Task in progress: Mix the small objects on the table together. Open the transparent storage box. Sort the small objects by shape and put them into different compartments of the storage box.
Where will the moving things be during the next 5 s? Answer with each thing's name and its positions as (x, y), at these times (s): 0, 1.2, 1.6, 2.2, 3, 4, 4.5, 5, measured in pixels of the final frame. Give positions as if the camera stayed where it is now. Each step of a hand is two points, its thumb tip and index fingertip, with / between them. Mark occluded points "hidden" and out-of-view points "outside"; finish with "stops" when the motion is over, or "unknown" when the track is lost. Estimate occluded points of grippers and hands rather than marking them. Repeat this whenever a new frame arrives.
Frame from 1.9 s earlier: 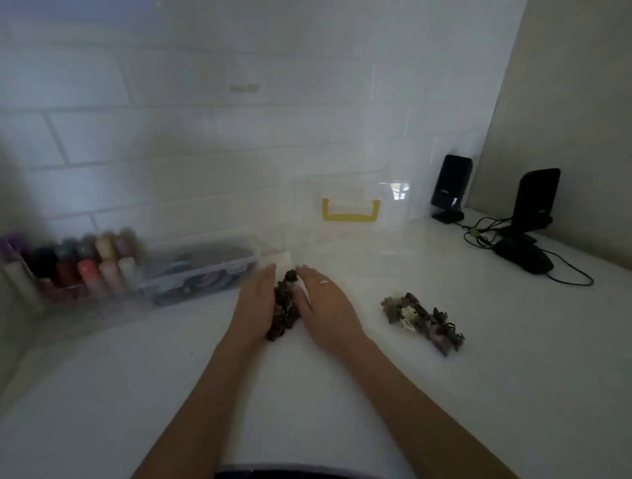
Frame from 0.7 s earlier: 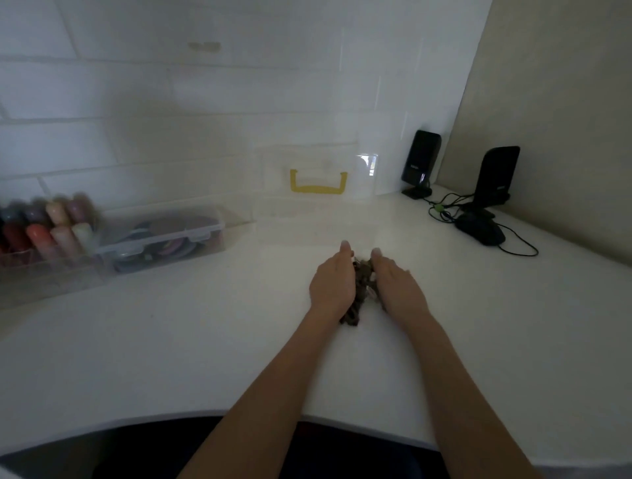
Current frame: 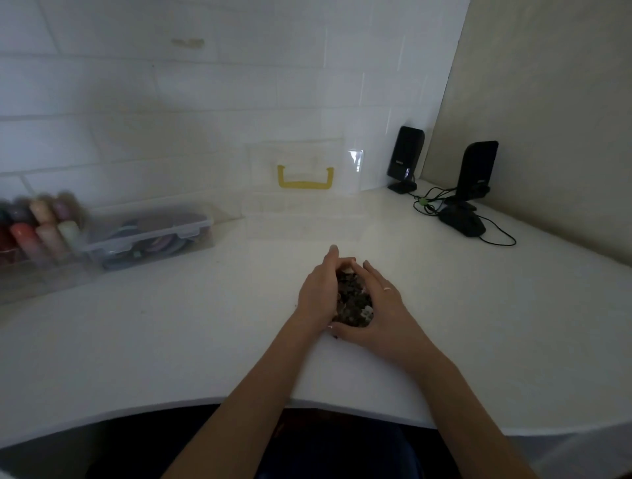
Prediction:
transparent storage box with yellow handle: (303, 192) (298, 226) (292, 235) (310, 216) (315, 206) (311, 216) stops
brown flower hair clip: hidden hidden hidden hidden (282, 244) (263, 261) stops
left hand: (337, 244)/(366, 260) (221, 230)/(226, 230) (238, 225)/(252, 232) (269, 220)/(275, 214) (275, 208)/(283, 219) (261, 219)/(275, 219) stops
right hand: (329, 324)/(352, 258) (319, 237)/(307, 235) (321, 251)/(309, 246) (336, 276)/(321, 269) (278, 247)/(279, 244) (326, 268)/(316, 267) (319, 273)/(318, 278) (326, 283)/(319, 281)

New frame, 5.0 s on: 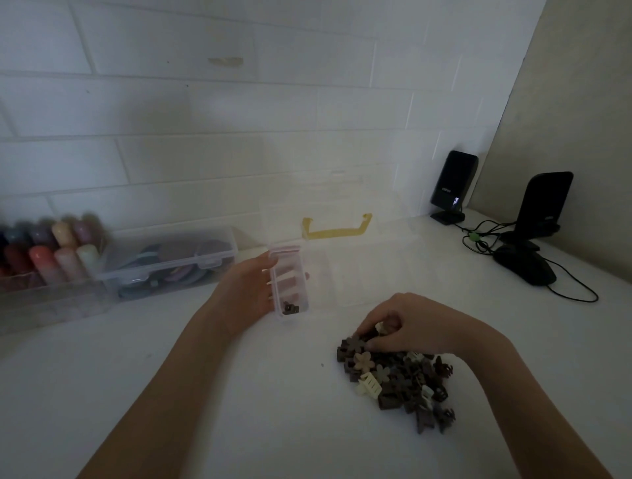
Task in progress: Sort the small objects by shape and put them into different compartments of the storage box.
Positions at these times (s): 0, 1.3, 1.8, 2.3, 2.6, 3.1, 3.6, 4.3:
transparent storage box with yellow handle: (344, 253) (351, 249) (352, 247) (349, 242) (350, 242) (344, 246) (343, 246) (359, 243)
dark brown square hair clip: hidden (331, 292) (318, 288) (302, 280) (325, 272) (316, 309) stops
dark brown square hair clip: hidden (344, 350) (344, 350) (344, 350) (344, 350) (344, 350) (342, 352) (323, 277)
right hand: (361, 341)/(352, 337) (333, 303)/(325, 277) (320, 295)/(322, 271) (308, 288)/(309, 278) (329, 283)/(330, 272) (331, 295)/(318, 285) (337, 343)/(332, 338) (328, 281)/(333, 282)

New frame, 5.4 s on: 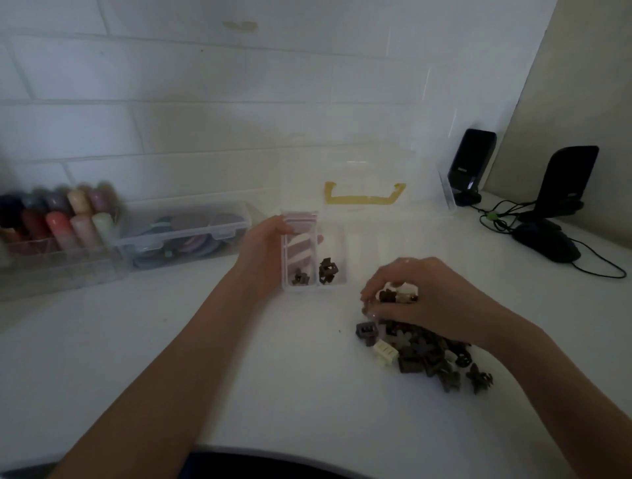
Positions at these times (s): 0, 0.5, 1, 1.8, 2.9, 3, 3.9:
transparent storage box with yellow handle: (367, 225) (382, 218) (384, 226) (384, 233) (395, 230) (396, 230) (380, 234)
tan flower hair clip: (368, 307) (331, 259) (315, 284) stops
grey-brown square hair clip: (366, 332) (366, 332) (366, 332) (366, 332) (352, 282) (352, 260) (336, 255)
left hand: (295, 234)/(312, 221) (313, 242)/(333, 227) (316, 239)/(331, 221) (311, 242)/(323, 223) (320, 248)/(336, 227) (321, 249)/(336, 230) (301, 239)/(323, 226)
right hand: (364, 311)/(362, 302) (332, 264)/(341, 258) (367, 293)/(352, 287) (362, 340)/(332, 319) (396, 302)/(365, 298) (399, 305)/(361, 281) (383, 316)/(361, 325)

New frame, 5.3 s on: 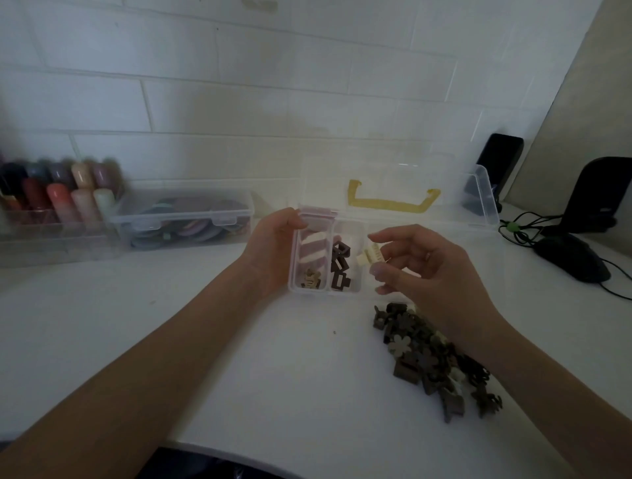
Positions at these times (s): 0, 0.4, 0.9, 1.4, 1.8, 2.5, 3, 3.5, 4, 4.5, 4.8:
cream square hair clip: (370, 257) (353, 254) (341, 279) stops
taupe flower hair clip: (381, 318) (381, 318) (381, 317) (372, 319) (363, 277) (378, 261) (317, 264) stops
right hand: (369, 271)/(373, 243) (350, 259)/(356, 259) (385, 309)/(376, 307) (373, 306)/(354, 296) (367, 291)/(373, 273) (383, 272)/(373, 260) (318, 238)/(313, 213) (316, 276)/(321, 236) (319, 277)/(318, 245) (407, 313)/(393, 305) (387, 329)/(375, 321)

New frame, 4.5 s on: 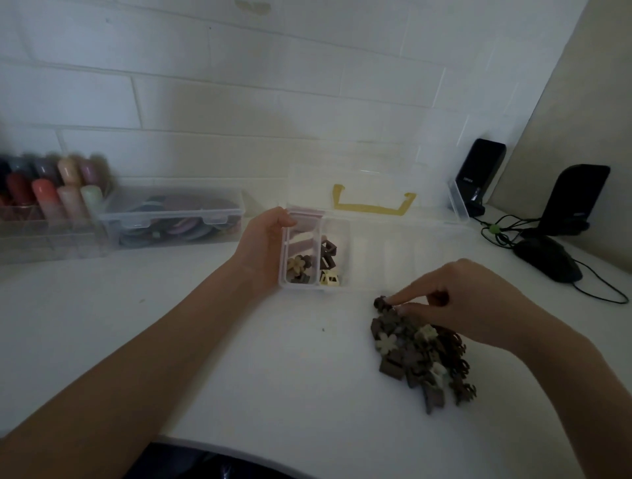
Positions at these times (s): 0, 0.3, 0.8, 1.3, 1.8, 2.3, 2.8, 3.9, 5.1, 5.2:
transparent storage box with yellow handle: (373, 229) (373, 231) (375, 226) (386, 209) (378, 229) (361, 223) (371, 228) (383, 233) stops
dark grey square hair clip: (378, 327) (374, 330) (370, 275) (332, 240) (333, 245) stops
dark olive flower hair clip: (381, 304) (381, 304) (381, 304) (381, 304) (381, 304) (383, 305) (362, 308) (358, 286) (302, 257) (302, 257)
left hand: (295, 227)/(313, 218) (296, 227)/(312, 217) (298, 230)/(316, 220) (300, 230)/(321, 221) (300, 229)/(316, 220) (297, 225)/(309, 217) (296, 230)/(312, 219) (310, 235)/(322, 223) stops
right hand: (394, 311)/(380, 304) (374, 327)/(363, 319) (375, 275)/(380, 277) (355, 267)/(351, 261) (401, 307)/(397, 309) (385, 287)/(376, 267) (375, 301)/(374, 308) (372, 291)/(378, 292) (355, 318)/(349, 305) (355, 317)/(360, 314)

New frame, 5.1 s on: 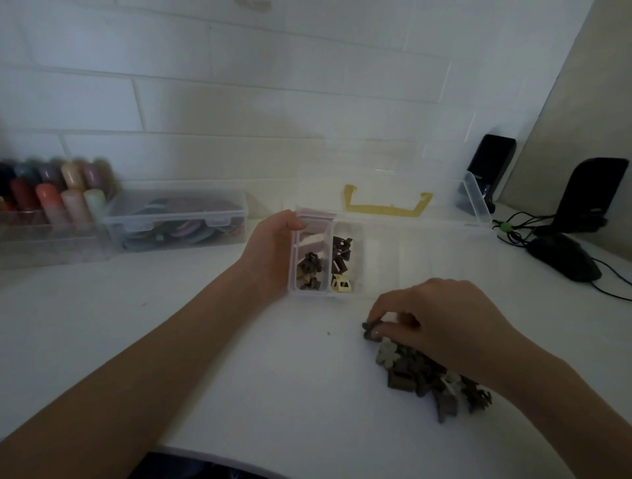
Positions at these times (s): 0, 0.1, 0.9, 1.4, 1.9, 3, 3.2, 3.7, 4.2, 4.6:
transparent storage box with yellow handle: (389, 233) (388, 232) (389, 232) (399, 218) (387, 222) (386, 232) (378, 229) (358, 222) stops
pile of small brown hair clips: (429, 375) (429, 375) (429, 375) (429, 375) (429, 375) (429, 375) (425, 355) (347, 332) (342, 317) (331, 326)
grey flower hair clip: (371, 330) (362, 323) (361, 289) (312, 231) (306, 271) hidden hidden hidden hidden hidden
left hand: (312, 234)/(328, 222) (309, 232)/(328, 223) (309, 231)/(327, 224) (312, 233)/(329, 227) (309, 227)/(336, 229) (309, 228)/(330, 226) (309, 228)/(326, 222) (291, 219)/(304, 215) (296, 223)/(310, 219) (299, 221)/(314, 219)
right hand: (361, 321)/(354, 307) (361, 320)/(366, 316) (370, 284)/(368, 283) (307, 239)/(321, 236) (315, 270)/(324, 284) (437, 283)/(417, 298) (418, 357)/(402, 297) (315, 354)/(321, 294) (324, 317)/(327, 298) (310, 312)/(311, 303)

